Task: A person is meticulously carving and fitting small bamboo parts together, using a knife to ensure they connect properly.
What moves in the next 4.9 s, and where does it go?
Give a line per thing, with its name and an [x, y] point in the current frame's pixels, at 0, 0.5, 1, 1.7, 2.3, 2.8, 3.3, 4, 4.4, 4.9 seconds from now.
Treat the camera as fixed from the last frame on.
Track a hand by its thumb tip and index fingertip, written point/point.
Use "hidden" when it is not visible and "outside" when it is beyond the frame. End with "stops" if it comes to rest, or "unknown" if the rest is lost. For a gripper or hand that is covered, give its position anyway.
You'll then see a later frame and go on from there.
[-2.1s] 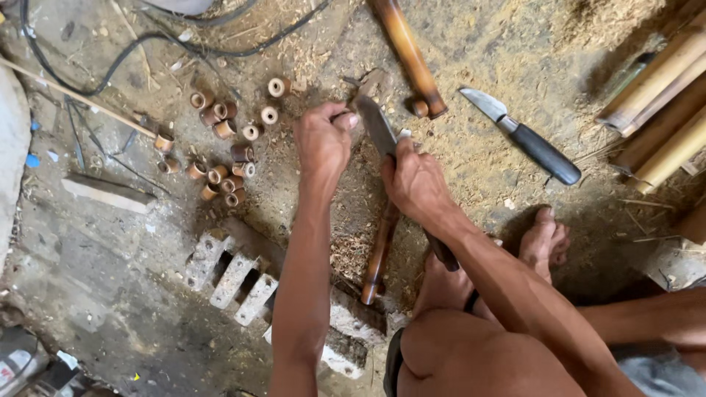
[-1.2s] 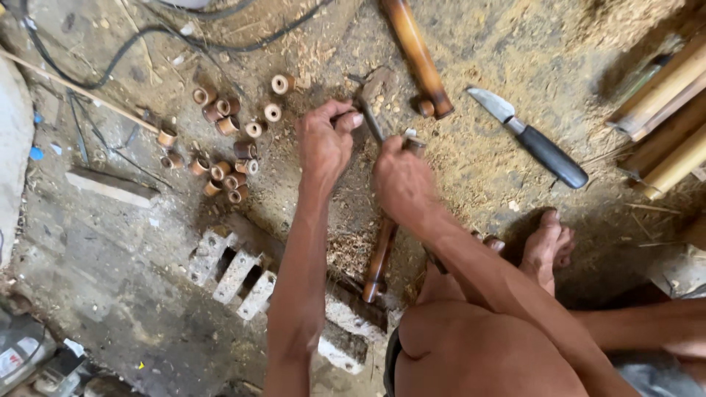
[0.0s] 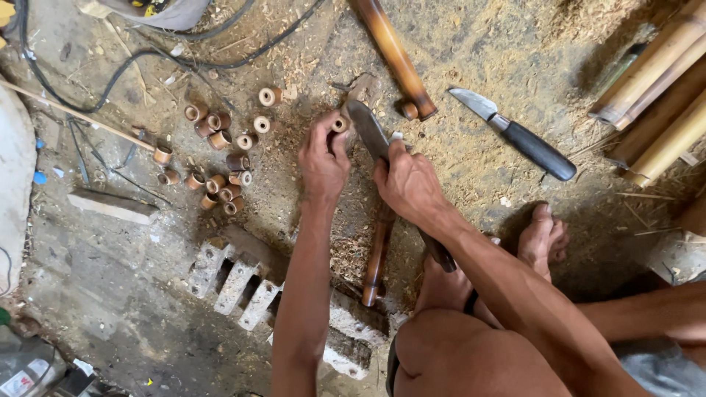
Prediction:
large broad-bladed knife: [374, 138] [368, 137] [360, 133] [375, 139] [370, 138] [370, 131] [377, 143] [380, 138] stops
right hand: [379, 166]/[386, 167] [379, 164]/[384, 166] [369, 169]/[377, 163] [373, 170]/[384, 171] [378, 167]/[380, 170] [364, 156]/[376, 158] [370, 177]/[385, 176] [383, 170]/[388, 172] stops

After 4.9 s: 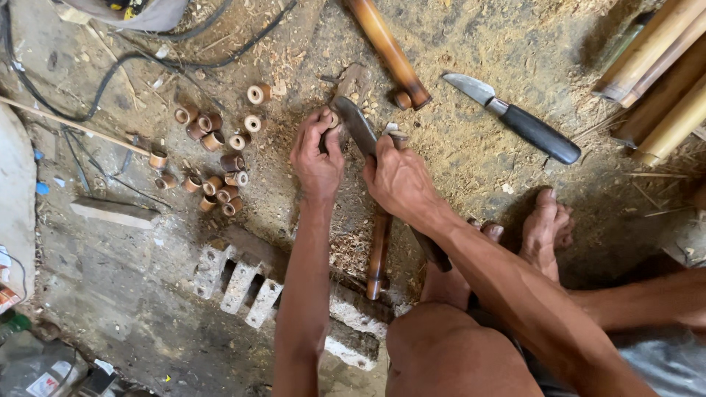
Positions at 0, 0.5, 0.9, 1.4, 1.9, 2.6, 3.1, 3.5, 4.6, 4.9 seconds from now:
large broad-bladed knife: [361, 132] [362, 146] [405, 142] [334, 192] stops
dark bamboo pipe with side hole: [382, 225] [382, 225] [382, 225] [399, 241] [362, 243] [335, 279] [326, 288] [303, 316] [326, 272] [332, 274]
small hollow bamboo plug: [332, 119] [320, 121] [344, 146] [427, 141] [396, 151] [358, 171] [347, 199] [368, 205] [361, 221] [341, 206]
left hand: [335, 124]/[332, 120] [332, 128]/[324, 119] [329, 148]/[339, 145] [406, 170]/[398, 167] [354, 174]/[381, 158] [322, 182]/[371, 218] [344, 209]/[371, 195] [363, 252]/[370, 230] [323, 199]/[358, 167] [333, 201]/[366, 184]
right hand: [374, 162]/[378, 162] [371, 167]/[385, 158] [429, 147]/[449, 151] [410, 147]/[421, 131] [399, 169]/[404, 139] [366, 185]/[365, 162] [357, 214]/[350, 191] [380, 207]/[361, 147] [361, 228]/[355, 212] [352, 219]/[350, 195]

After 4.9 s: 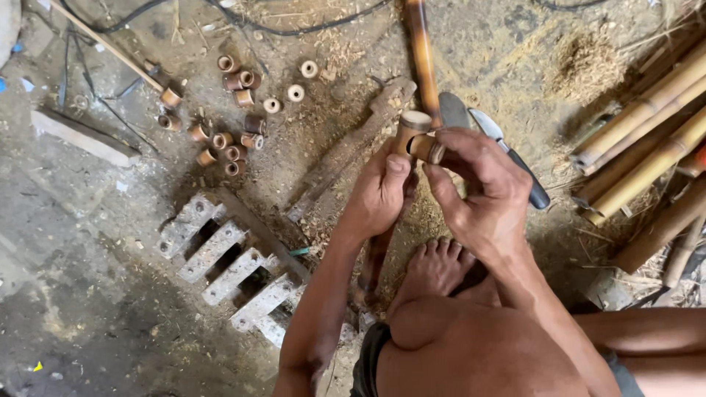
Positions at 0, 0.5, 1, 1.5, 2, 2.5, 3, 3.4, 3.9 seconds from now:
dark bamboo pipe with side hole: [386, 215] [387, 211] [399, 208] [400, 201] [392, 210] [389, 204] [395, 201] [394, 203] [397, 213]
small hollow bamboo plug: [427, 149] [429, 157] [438, 187] [434, 184] [435, 159] [453, 155] [438, 162] [436, 164] [422, 180]
left hand: [402, 153]/[417, 159] [435, 177]/[430, 160] [438, 208]/[427, 177] [442, 198]/[425, 176] [424, 178]/[420, 171] [437, 189]/[408, 160] [444, 208]/[413, 164] [444, 218]/[420, 163] [427, 201]/[426, 189]
right hand: [432, 163]/[440, 140] [429, 172]/[447, 151] [446, 195]/[447, 126] [446, 189]/[434, 129] [422, 168]/[439, 142] [448, 167]/[461, 144] [438, 175]/[453, 153] [433, 182]/[451, 156] [426, 192]/[432, 131]

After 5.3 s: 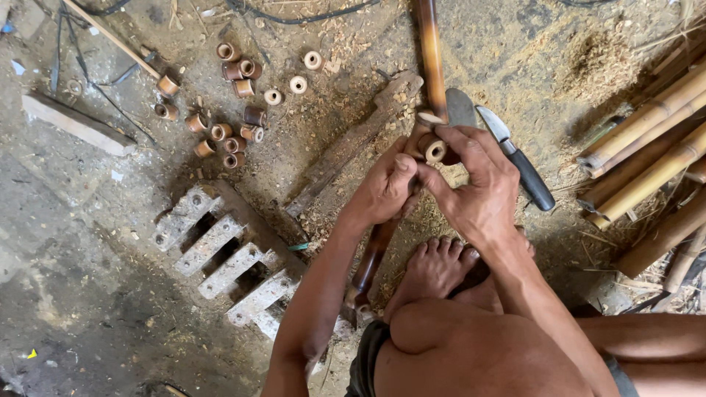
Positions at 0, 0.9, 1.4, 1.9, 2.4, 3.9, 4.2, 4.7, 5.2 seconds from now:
small pointed knife with dark handle: [515, 157] [516, 146] [445, 164] [443, 165] [446, 166] [450, 166] [446, 166] [451, 167] [456, 159]
small hollow bamboo plug: [434, 149] [452, 206] stops
left hand: [405, 151]/[430, 161] [387, 142]/[395, 172] [403, 148]/[404, 163] [405, 150]/[407, 163] [405, 151]/[407, 166] [403, 157]/[403, 166] stops
right hand: [422, 161]/[441, 128] [501, 154]/[513, 146] [414, 149]/[418, 153] [408, 138]/[411, 153] [411, 141]/[413, 150] [409, 142]/[410, 151] [408, 137]/[407, 149] [415, 144]/[416, 151] [417, 140]/[421, 156]

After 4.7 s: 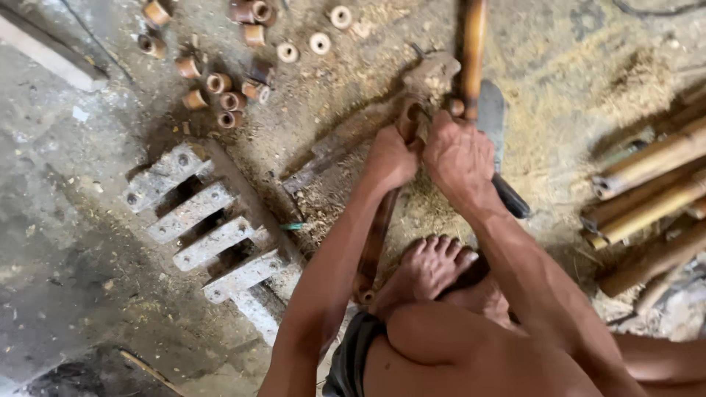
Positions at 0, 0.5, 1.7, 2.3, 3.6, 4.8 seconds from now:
small pointed knife with dark handle: [473, 163] [486, 157] [458, 139] [456, 169] [521, 139] [625, 201]
dark bamboo pipe with side hole: [385, 201] [386, 198] [390, 199] [387, 198] [380, 195] [367, 169]
left hand: [421, 149]/[418, 154] [420, 144]/[420, 150] [428, 143]/[424, 144] [424, 142]/[422, 146] [417, 147]/[410, 149] [409, 130]/[426, 78]
right hand: [441, 133]/[437, 139] [444, 129]/[442, 146] [420, 135]/[421, 142] [414, 139]/[418, 149] [445, 112]/[449, 135] [443, 204]/[450, 200]

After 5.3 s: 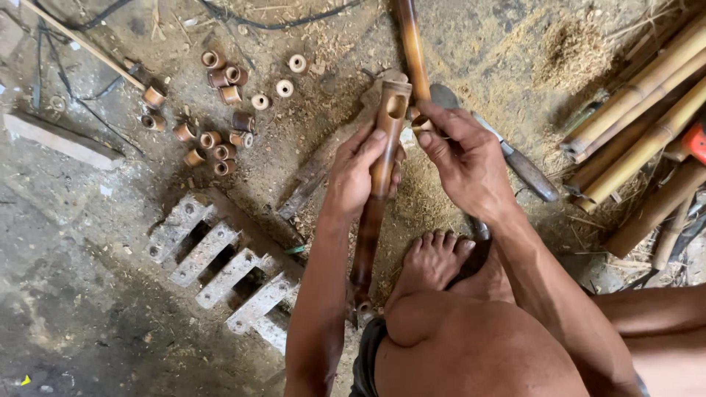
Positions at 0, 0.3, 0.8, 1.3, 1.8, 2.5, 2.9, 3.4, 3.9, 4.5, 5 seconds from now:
dark bamboo pipe with side hole: [377, 195] [380, 202] [383, 206] [381, 203] [386, 184] [383, 184] [381, 188] [381, 187] [376, 188] stops
small hollow bamboo plug: [421, 126] [428, 114] [426, 126] [416, 137] [416, 148] [421, 142] [413, 142] [407, 152] [389, 152] [391, 150] [385, 154]
left hand: [379, 139]/[387, 114] [391, 148]/[392, 116] [401, 157]/[397, 117] [416, 170]/[408, 141] [408, 162]/[403, 153] [413, 166]/[393, 154] [409, 171]/[389, 161] [404, 165]/[387, 169] [394, 163]/[384, 165] [401, 163]/[383, 160] [394, 165]/[378, 168]
right hand: [426, 135]/[421, 108] [429, 128]/[435, 105] [425, 141]/[440, 121] [421, 152]/[427, 131] [418, 164]/[432, 146] [431, 162]/[434, 145] [422, 162]/[418, 146] [400, 175]/[435, 139] [388, 171]/[408, 147] [389, 170]/[406, 150] [384, 174]/[400, 156]

